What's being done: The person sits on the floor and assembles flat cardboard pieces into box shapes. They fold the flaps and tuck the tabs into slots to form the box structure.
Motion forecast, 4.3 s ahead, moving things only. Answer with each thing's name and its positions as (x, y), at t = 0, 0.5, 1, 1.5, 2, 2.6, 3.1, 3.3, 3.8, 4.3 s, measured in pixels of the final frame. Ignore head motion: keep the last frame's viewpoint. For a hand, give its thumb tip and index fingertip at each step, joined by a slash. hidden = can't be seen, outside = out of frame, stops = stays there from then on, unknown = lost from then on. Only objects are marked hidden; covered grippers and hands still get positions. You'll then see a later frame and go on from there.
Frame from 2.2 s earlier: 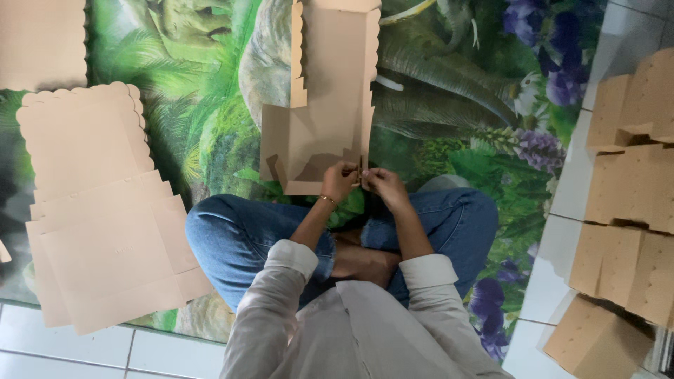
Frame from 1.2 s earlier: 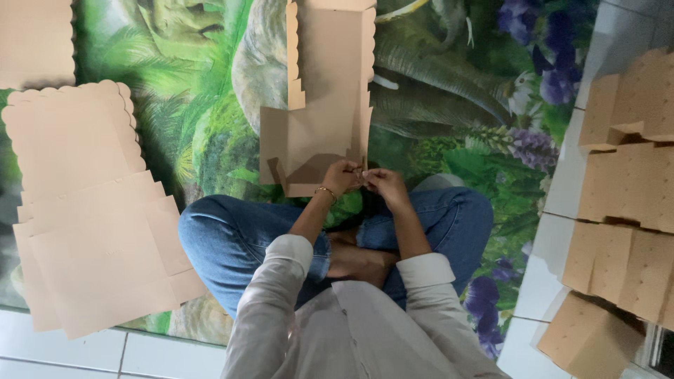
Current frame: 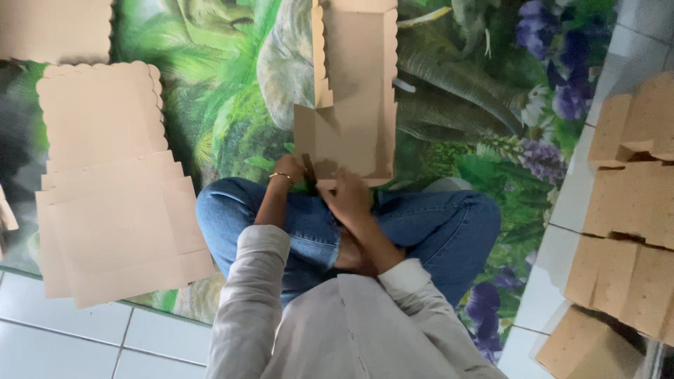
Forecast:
left hand: (305, 169)/(297, 169) (321, 167)/(316, 168) (324, 165)/(313, 165) (324, 168)/(314, 167) (319, 165)/(313, 163) (335, 170)/(330, 177) (333, 178)/(328, 179) stops
right hand: (325, 180)/(337, 179) (342, 172)/(344, 184) (339, 171)/(341, 172) (339, 172)/(342, 172) (338, 172)/(341, 172) (337, 178)/(336, 174) (338, 186)/(338, 183) stops

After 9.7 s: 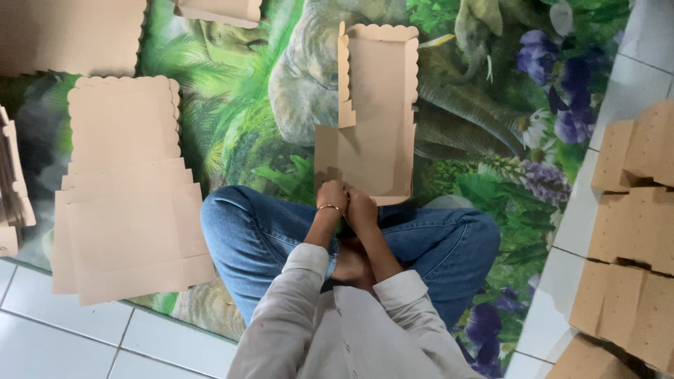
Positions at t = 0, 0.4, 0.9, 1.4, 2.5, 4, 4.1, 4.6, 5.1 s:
brown cardboard box with scalloped lid: (377, 123) (377, 123) (377, 123) (378, 123) (381, 123) (385, 124) stops
left hand: (346, 192)/(340, 192) (345, 193)/(338, 191) (344, 192)/(339, 190) (344, 190)/(338, 192) (338, 189)/(336, 193) (327, 181)/(316, 175) (319, 179)/(301, 171) (337, 184)/(334, 185) (335, 183)/(330, 187)

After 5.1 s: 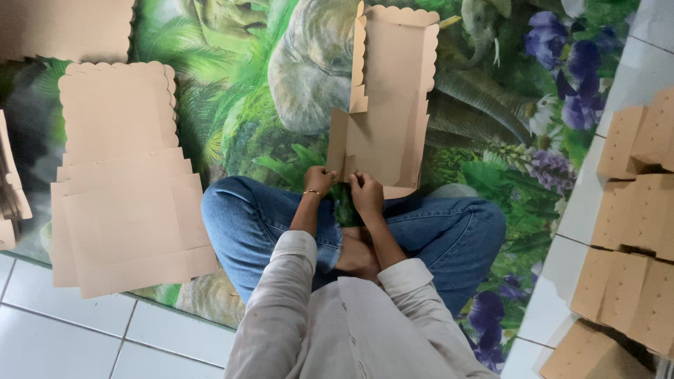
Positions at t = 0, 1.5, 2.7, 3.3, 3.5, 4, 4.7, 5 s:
left hand: (335, 173)/(330, 177) (349, 177)/(345, 178) (348, 177)/(344, 177) (345, 176)/(340, 179) stops

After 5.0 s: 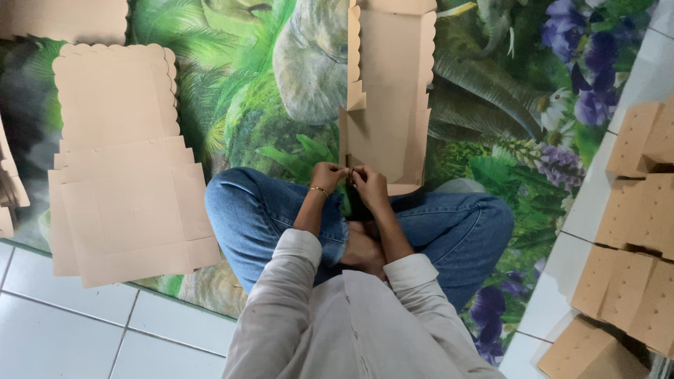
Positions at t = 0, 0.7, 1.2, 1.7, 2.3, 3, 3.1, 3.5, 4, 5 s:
left hand: (349, 171)/(343, 173) (352, 166)/(345, 165) (350, 173)/(346, 167) (347, 173)/(344, 167) (349, 167)/(344, 169) (349, 167)/(345, 169) (349, 167)/(345, 169) (355, 163)/(338, 152) (337, 172)/(331, 161) (365, 105)/(356, 105)
right hand: (353, 173)/(353, 169) (352, 171)/(353, 169) (353, 170)/(356, 169) (352, 169)/(356, 169) (354, 170)/(356, 167) (351, 169)/(353, 166) (350, 171)/(351, 167) (349, 171)/(345, 169) (338, 175)/(337, 173) (420, 113)/(424, 111)

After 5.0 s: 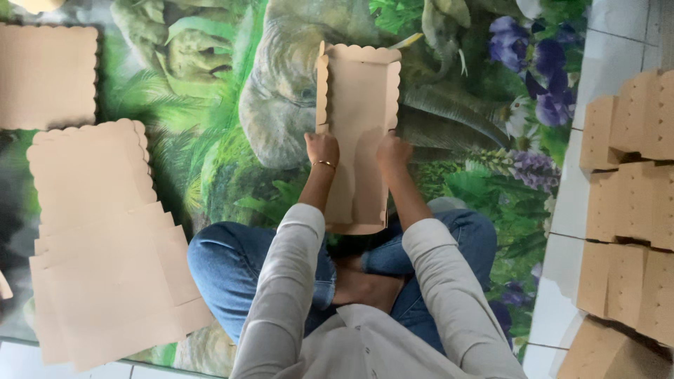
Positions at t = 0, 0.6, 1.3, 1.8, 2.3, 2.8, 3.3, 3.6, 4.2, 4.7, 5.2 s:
brown cardboard box with scalloped lid: (357, 142) (344, 154) (337, 158) (338, 156) (341, 171) stops
left hand: (336, 142)/(328, 143) (314, 166)/(314, 166) (316, 169)/(313, 171) (310, 176)/(307, 172) (308, 187)/(303, 179) (308, 189)/(304, 181) (323, 172)/(305, 162) (320, 164)/(316, 171) (316, 161)/(315, 170) (309, 167)/(311, 166) (301, 166)/(288, 164)
right hand: (388, 143)/(392, 140) (374, 160)/(378, 153) (355, 165)/(366, 155) (368, 165)/(367, 160) (374, 184)/(375, 183) (363, 144)/(371, 140) (369, 163)/(377, 147) (369, 162)/(378, 152) (363, 155)/(376, 154) (363, 155)/(372, 157) (361, 155)/(367, 162)

